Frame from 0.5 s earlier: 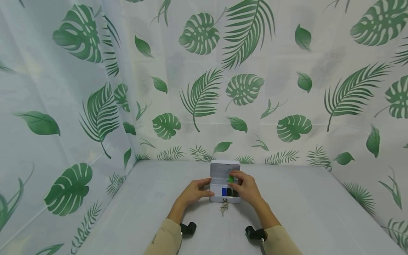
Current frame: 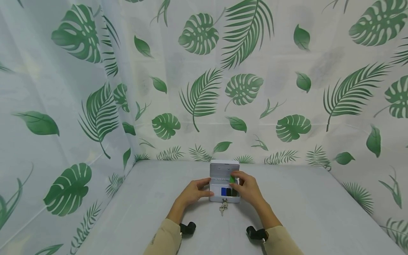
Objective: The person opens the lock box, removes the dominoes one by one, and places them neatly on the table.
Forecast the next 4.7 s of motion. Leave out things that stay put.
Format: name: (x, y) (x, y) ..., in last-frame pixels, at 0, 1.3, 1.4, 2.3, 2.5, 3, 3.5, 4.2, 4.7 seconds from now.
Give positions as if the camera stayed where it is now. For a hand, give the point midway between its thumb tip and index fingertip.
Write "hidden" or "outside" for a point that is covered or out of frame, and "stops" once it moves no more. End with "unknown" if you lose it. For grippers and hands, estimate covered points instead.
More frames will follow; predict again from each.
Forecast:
green domino: (232, 180) (240, 181) (240, 181) (243, 181) (244, 182) (246, 184) (247, 187) (247, 189) (247, 191)
right hand: (237, 179) (244, 179) (245, 179) (248, 180) (248, 181) (251, 183) (251, 186) (251, 190) (252, 191)

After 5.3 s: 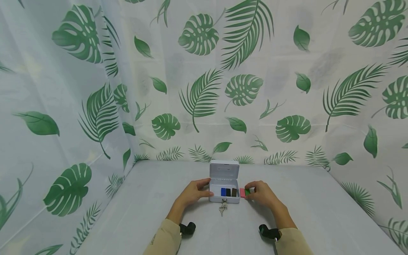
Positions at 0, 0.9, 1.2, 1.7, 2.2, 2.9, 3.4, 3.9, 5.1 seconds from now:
right hand: (251, 193) (251, 193) (251, 193) (252, 193) (251, 188) (247, 184) (246, 183) (244, 183) (238, 181)

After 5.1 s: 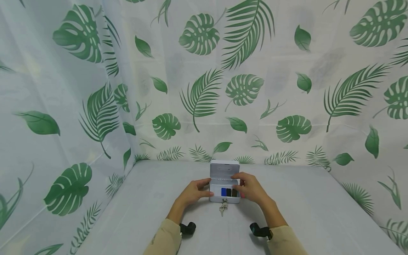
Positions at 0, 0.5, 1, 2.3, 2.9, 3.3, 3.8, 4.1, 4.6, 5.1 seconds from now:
right hand: (239, 182) (235, 184) (232, 187) (230, 190) (230, 190) (230, 191) (231, 190) (231, 190) (233, 191) (235, 192)

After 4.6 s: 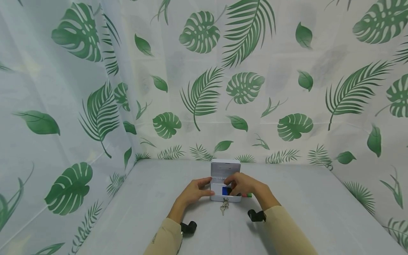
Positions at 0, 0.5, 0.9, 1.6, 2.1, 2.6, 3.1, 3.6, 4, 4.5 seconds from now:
blue domino: (224, 191) (224, 191) (224, 191) (224, 191) (224, 191) (224, 190) (223, 189) (224, 189) (224, 188) (225, 182)

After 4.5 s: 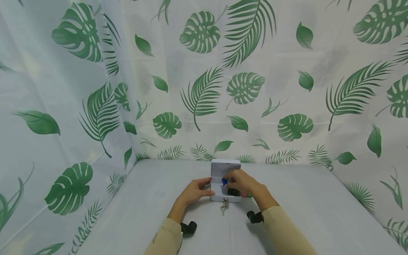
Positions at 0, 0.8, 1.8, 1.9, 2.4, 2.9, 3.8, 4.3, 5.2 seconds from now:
blue domino: (225, 182) (230, 180) (234, 182) (235, 182) (237, 183) (240, 183) (245, 185) (249, 186) (253, 189)
right hand: (231, 183) (236, 180) (240, 183) (241, 183) (243, 183) (246, 184) (250, 185) (255, 187) (258, 190)

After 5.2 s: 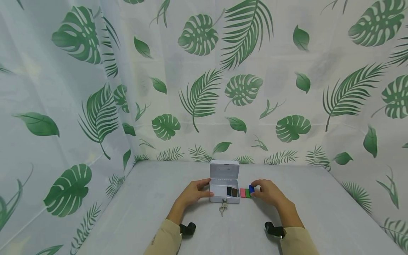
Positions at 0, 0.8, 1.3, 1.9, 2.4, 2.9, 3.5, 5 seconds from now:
right hand: (257, 190) (258, 193) (258, 193) (258, 194) (258, 194) (256, 189) (249, 184) (240, 186)

